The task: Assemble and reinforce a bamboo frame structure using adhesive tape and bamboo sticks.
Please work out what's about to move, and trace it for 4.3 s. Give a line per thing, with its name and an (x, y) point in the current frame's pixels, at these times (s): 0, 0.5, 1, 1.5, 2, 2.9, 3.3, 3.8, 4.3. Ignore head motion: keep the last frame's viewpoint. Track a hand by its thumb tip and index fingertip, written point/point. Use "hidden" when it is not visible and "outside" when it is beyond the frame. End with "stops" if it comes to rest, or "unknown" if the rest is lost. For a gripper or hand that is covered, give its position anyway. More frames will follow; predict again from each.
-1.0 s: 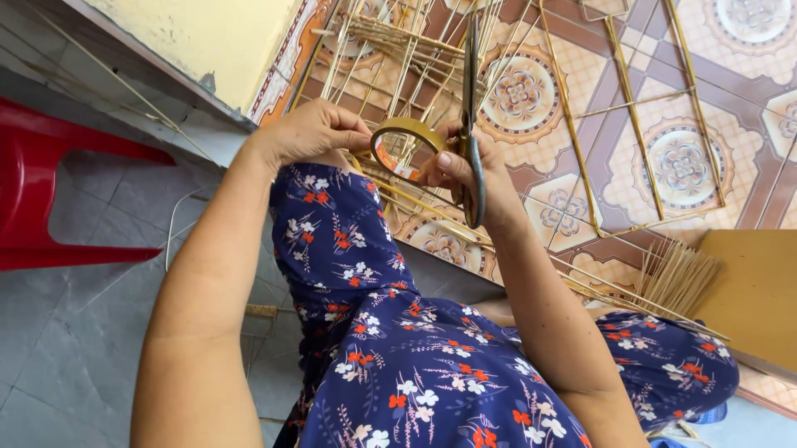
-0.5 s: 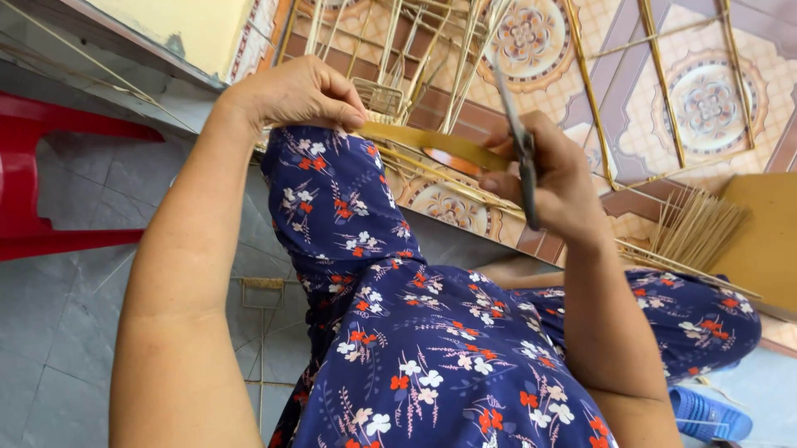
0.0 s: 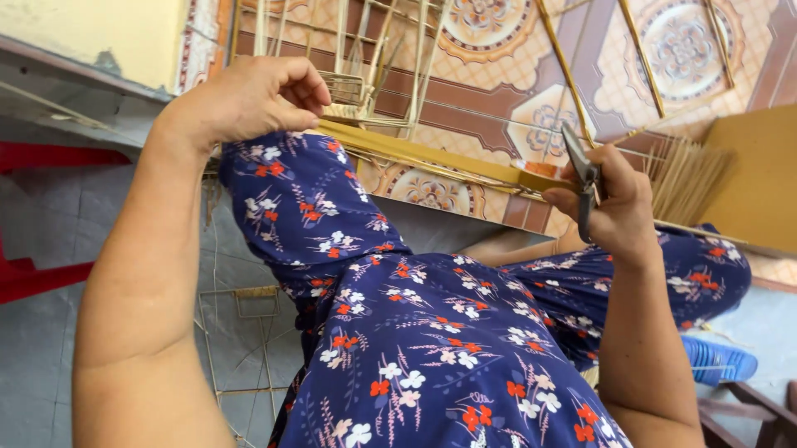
roll of yellow-brown adhesive tape: (548, 182) (562, 179) (562, 180) (632, 212) (661, 214) (713, 218) (758, 231) (774, 242) (787, 252)
metal scissors: (583, 174) (628, 185) (630, 183) (617, 196) (592, 200) (733, 206) outside outside outside
long partly taped frame: (436, 165) (456, 171) (472, 173) (478, 172) (473, 176) (520, 182) (530, 179) (540, 181) (546, 181)
left hand: (316, 121)/(324, 104) (404, 145)/(406, 138) (462, 158)/(457, 154) (465, 164)/(468, 153) (480, 177)/(488, 179) (539, 181)/(570, 174) (573, 176)/(571, 173) (572, 179)/(566, 173) (566, 176)/(558, 168)
right hand: (545, 197)/(575, 179) (561, 197)/(590, 173) (573, 195)/(597, 183) (601, 213)/(633, 191) (607, 212)/(618, 190) (695, 229)/(748, 205) (753, 246)/outside (791, 238)/outside (794, 230)/outside

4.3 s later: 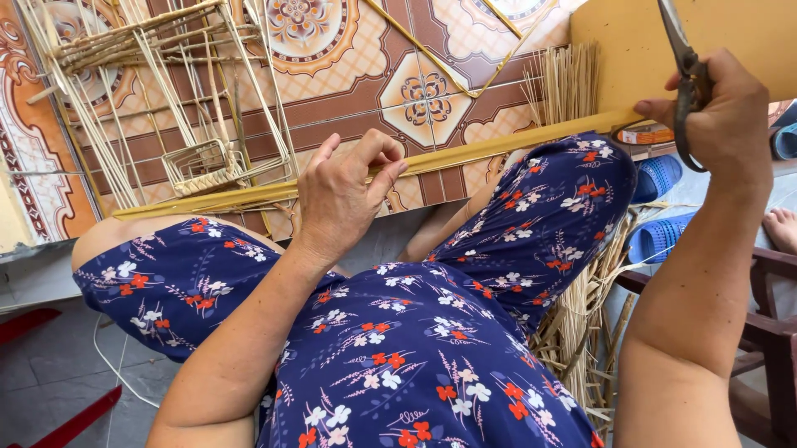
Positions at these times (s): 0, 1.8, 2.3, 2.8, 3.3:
roll of yellow-brown adhesive tape: (645, 129) (469, 36) (343, 49) (507, 56) (590, 59)
metal scissors: (689, 68) hidden outside outside outside
long partly taped frame: (405, 167) (301, 243) stops
left hand: (402, 162)/(391, 158) (36, 173)/(175, 209) (74, 152)/(141, 147) (88, 201)/(119, 201) (84, 183)/(103, 166)

